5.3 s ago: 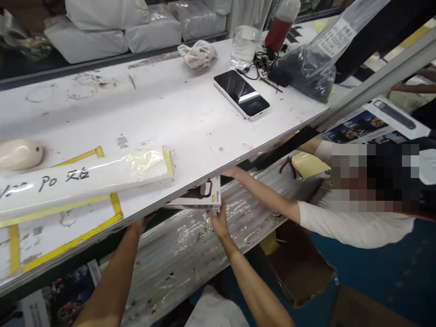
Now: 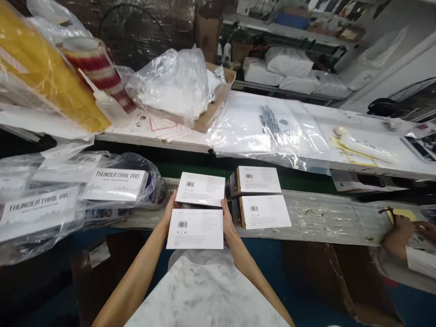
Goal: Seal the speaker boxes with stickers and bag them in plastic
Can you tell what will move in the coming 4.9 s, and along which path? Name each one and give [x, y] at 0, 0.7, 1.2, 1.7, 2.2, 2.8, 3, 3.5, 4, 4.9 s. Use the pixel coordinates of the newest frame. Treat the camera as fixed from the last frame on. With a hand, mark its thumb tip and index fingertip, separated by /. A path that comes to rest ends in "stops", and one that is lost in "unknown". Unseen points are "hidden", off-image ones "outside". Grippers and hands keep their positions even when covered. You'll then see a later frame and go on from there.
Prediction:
white speaker box: [200, 190] [210, 188] stops
white speaker box: [196, 229] [212, 220] stops
yellow sticker sheet: [351, 151] [351, 151] [351, 151] [360, 139] [317, 184] [265, 198] [254, 200] [227, 197] [225, 197] [248, 216]
long white packet with handwriting: [364, 148] [364, 148] [364, 148] [380, 151] [376, 150] [376, 150] [376, 150] [376, 150] [376, 150] hidden
right hand: [222, 198]/[219, 190] [307, 170]/[301, 164] [356, 150]/[357, 137] [373, 149]/[375, 137] [331, 164]/[330, 163] [279, 179]/[276, 178] [269, 180]/[266, 180] [261, 182]/[260, 184] [257, 179]/[255, 182] [258, 194]/[256, 194]

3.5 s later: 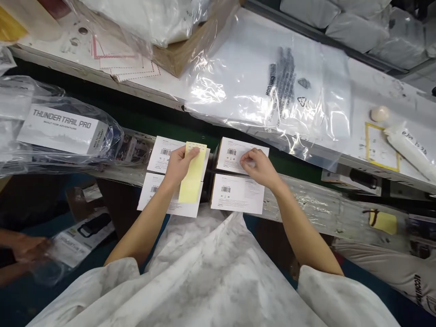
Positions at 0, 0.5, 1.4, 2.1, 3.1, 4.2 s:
yellow sticker sheet: [192, 173] [191, 172] [211, 199] [192, 188] [188, 191] [145, 194]
left hand: [200, 146]/[197, 155] [198, 151]/[194, 160] [224, 168]/[216, 183] [197, 162]/[192, 174] [193, 168]/[188, 178] [139, 170]/[146, 183]
right hand: [243, 162]/[242, 164] [240, 158]/[237, 160] [229, 177]/[227, 177] [236, 195]/[235, 197] [235, 196]/[235, 190] [173, 173]/[171, 173]

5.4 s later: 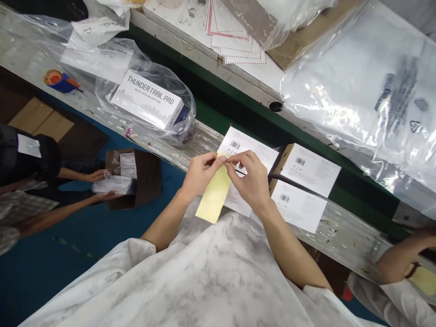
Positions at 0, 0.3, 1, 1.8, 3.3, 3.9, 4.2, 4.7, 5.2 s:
yellow sticker sheet: [215, 192] [217, 189] [184, 184] [190, 187] outside outside stops
clear plastic bag with printed warning: [387, 117] [387, 117] [387, 117] [387, 117] [387, 117] [387, 117] [363, 119] outside [344, 280]
left hand: [226, 156]/[221, 169] [227, 161]/[223, 175] [180, 153]/[179, 167] [189, 157]/[187, 171] outside outside [347, 89]/[343, 89] outside outside/[394, 252]
right hand: [230, 163]/[228, 166] [231, 167]/[227, 167] [228, 190]/[225, 192] [226, 188]/[226, 180] outside outside outside unknown

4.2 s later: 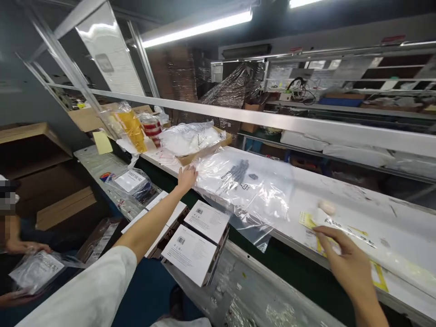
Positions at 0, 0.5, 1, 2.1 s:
clear plastic bag with printed warning: [238, 186] [192, 201] [79, 257] [27, 279]
left hand: [197, 171]/[197, 171] [210, 200]/[213, 200] [153, 223]/[169, 232] [120, 240]/[125, 246]
right hand: [318, 233]/[315, 231] [239, 191]/[223, 171] [189, 221]/[195, 227] [147, 251]/[149, 264]

